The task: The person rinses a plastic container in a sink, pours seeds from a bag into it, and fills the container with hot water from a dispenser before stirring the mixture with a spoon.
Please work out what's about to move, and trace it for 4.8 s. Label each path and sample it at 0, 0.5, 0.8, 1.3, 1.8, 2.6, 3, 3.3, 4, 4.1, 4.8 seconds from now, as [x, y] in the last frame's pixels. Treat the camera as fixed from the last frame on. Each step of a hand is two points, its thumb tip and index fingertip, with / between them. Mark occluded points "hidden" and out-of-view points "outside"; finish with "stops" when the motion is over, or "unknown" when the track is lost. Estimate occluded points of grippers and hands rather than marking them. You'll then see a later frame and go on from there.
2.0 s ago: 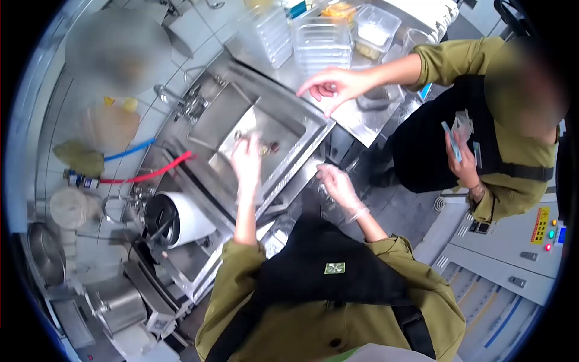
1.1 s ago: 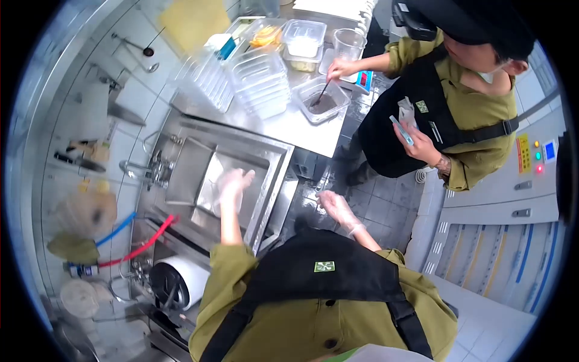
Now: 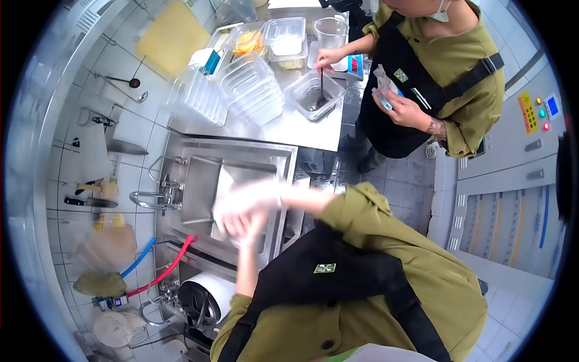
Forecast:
left hand: [267, 196]/[267, 192] [392, 250]/[398, 238] [258, 116]/[251, 117] [214, 93]/[214, 97] stops
right hand: [233, 223]/[231, 227] [300, 179]/[301, 179] [395, 204]/[396, 209] [419, 247]/[416, 249] [410, 237]/[405, 239] [400, 242]/[398, 243] [401, 240]/[397, 243] [399, 241]/[394, 244] [399, 242]/[394, 245] [399, 242]/[394, 245] [397, 257]/[396, 264]

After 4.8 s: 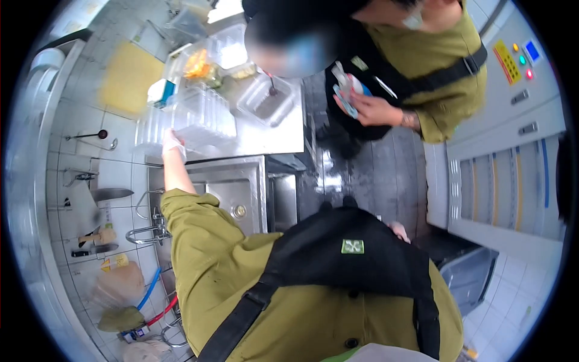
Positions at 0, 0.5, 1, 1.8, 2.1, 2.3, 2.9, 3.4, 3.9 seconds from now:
right hand: [395, 240]/[395, 247] [389, 223]/[386, 227] [390, 223]/[387, 226] [389, 224]/[385, 227] [389, 225]/[385, 228] [389, 225]/[385, 228] [390, 227]/[386, 230] [390, 226]/[386, 228] [387, 233]/[389, 236]

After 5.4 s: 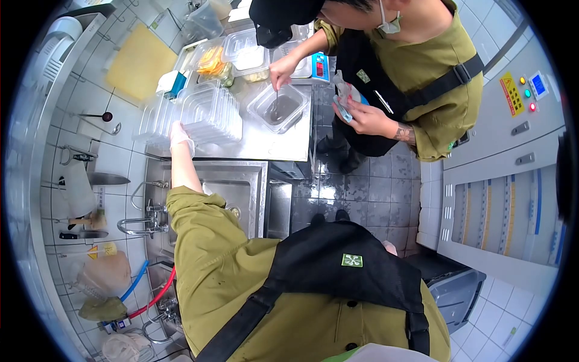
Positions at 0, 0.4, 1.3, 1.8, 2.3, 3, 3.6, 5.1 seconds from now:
left hand: [178, 118]/[183, 121] [175, 114]/[177, 111] [178, 115]/[183, 116] [243, 180]/[241, 180] [367, 201]/[368, 204] [272, 124]/[271, 125] [272, 128]/[273, 129] [274, 133]/[276, 134]
right hand: [383, 244]/[380, 247] [382, 245]/[380, 249] [388, 249]/[385, 254] [436, 217]/[435, 219] [466, 167]/[464, 169] [429, 202]/[427, 205] [422, 176]/[419, 178] [367, 103]/[357, 97]

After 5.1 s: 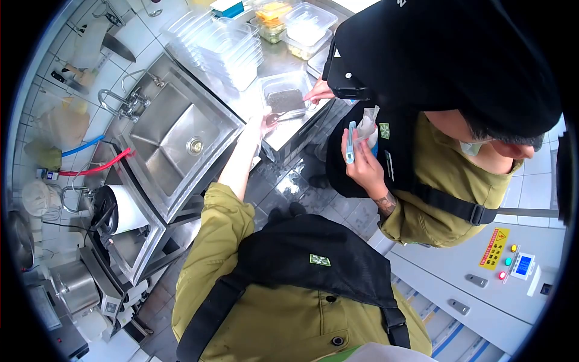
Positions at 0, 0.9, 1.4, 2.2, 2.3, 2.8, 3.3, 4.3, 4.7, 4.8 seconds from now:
clear plastic container with dark seeds: [287, 96] [286, 95] [285, 95] [287, 97] [288, 97] [286, 99] [219, 127] outside outside outside
long-handled dark spoon: [291, 110] [291, 110] [291, 110] [291, 110] [291, 110] [291, 110] [204, 141] outside outside outside
left hand: [270, 109]/[271, 110] [268, 108]/[271, 110] [266, 109]/[269, 112] [270, 108]/[272, 112] [270, 108]/[272, 113] [268, 111]/[269, 113] [207, 152]/[212, 150] outside outside outside
right hand: [357, 148]/[353, 136] [358, 147]/[349, 133] [357, 149]/[347, 134] [355, 145]/[347, 131] [355, 144]/[347, 130] [351, 140]/[346, 125] [358, 119]/[364, 109] [148, 336]/[151, 336] [135, 360]/[138, 360] [131, 359]/[133, 359]

